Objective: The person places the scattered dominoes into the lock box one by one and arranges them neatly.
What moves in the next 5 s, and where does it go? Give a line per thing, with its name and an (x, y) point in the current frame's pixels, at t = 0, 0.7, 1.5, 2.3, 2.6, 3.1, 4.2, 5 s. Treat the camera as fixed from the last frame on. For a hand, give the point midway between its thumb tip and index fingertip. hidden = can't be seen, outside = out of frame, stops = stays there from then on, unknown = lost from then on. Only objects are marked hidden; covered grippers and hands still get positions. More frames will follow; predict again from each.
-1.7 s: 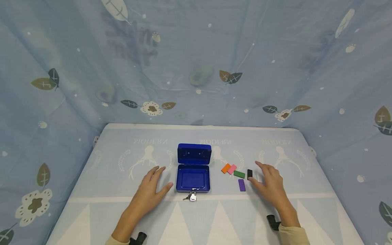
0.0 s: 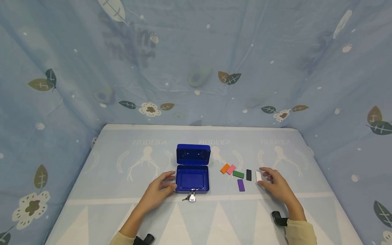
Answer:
white domino: (258, 176) (259, 176) (259, 176) (255, 176) (251, 176) (243, 176) (222, 176) (205, 176)
right hand: (258, 176) (257, 178) (258, 178) (255, 178) (250, 177) (242, 178) (221, 178) (204, 177)

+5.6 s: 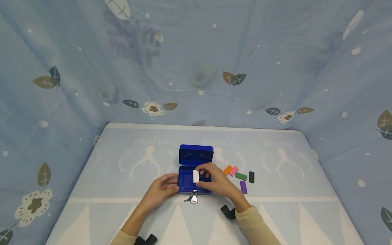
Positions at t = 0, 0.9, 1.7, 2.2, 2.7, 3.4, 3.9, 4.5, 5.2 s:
white domino: (196, 176) (184, 177) (182, 180) stops
right hand: (194, 177) (182, 179) (180, 182) (182, 180) (192, 177) (210, 177) (222, 173) (227, 171) (228, 171)

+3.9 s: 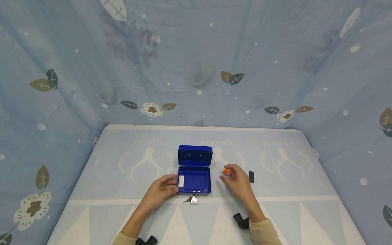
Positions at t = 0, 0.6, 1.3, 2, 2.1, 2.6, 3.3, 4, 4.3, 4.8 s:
orange domino: (227, 171) (227, 169) (227, 170) (225, 170) (226, 171) (220, 173) (211, 174) (201, 175) (196, 176) (189, 177)
right hand: (221, 173) (227, 171) (227, 171) (225, 172) (225, 172) (219, 174) (210, 176) (200, 177) (195, 178) (188, 179)

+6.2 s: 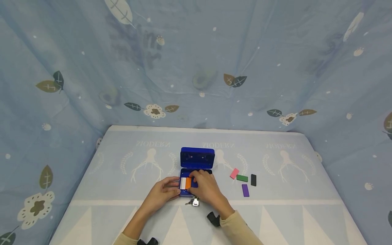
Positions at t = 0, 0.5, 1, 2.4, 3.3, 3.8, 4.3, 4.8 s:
right hand: (187, 184) (196, 181) (207, 181) (242, 182) (252, 181) stops

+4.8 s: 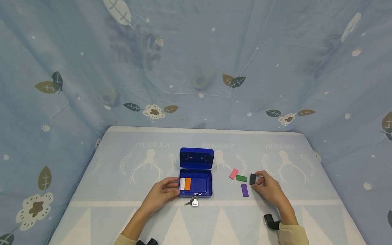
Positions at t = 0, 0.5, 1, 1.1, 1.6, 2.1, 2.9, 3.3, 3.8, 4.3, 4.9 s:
black domino: (252, 179) (248, 179) (238, 180) (237, 181) (226, 182) (218, 182) (204, 180) (198, 180) (193, 183) stops
right hand: (253, 181) (248, 180) (238, 182) (236, 183) (225, 185) (217, 184) (202, 182) (196, 182) (192, 184) (191, 185) (194, 184)

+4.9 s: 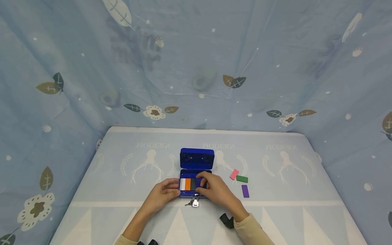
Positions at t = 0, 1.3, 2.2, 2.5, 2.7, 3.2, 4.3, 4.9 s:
purple domino: (245, 193) (245, 193) (245, 193) (245, 191) (245, 191) (245, 191) (232, 188) (223, 186)
right hand: (194, 184) (230, 185) (244, 190) (245, 191) (244, 192) (245, 192) (232, 189) (222, 187)

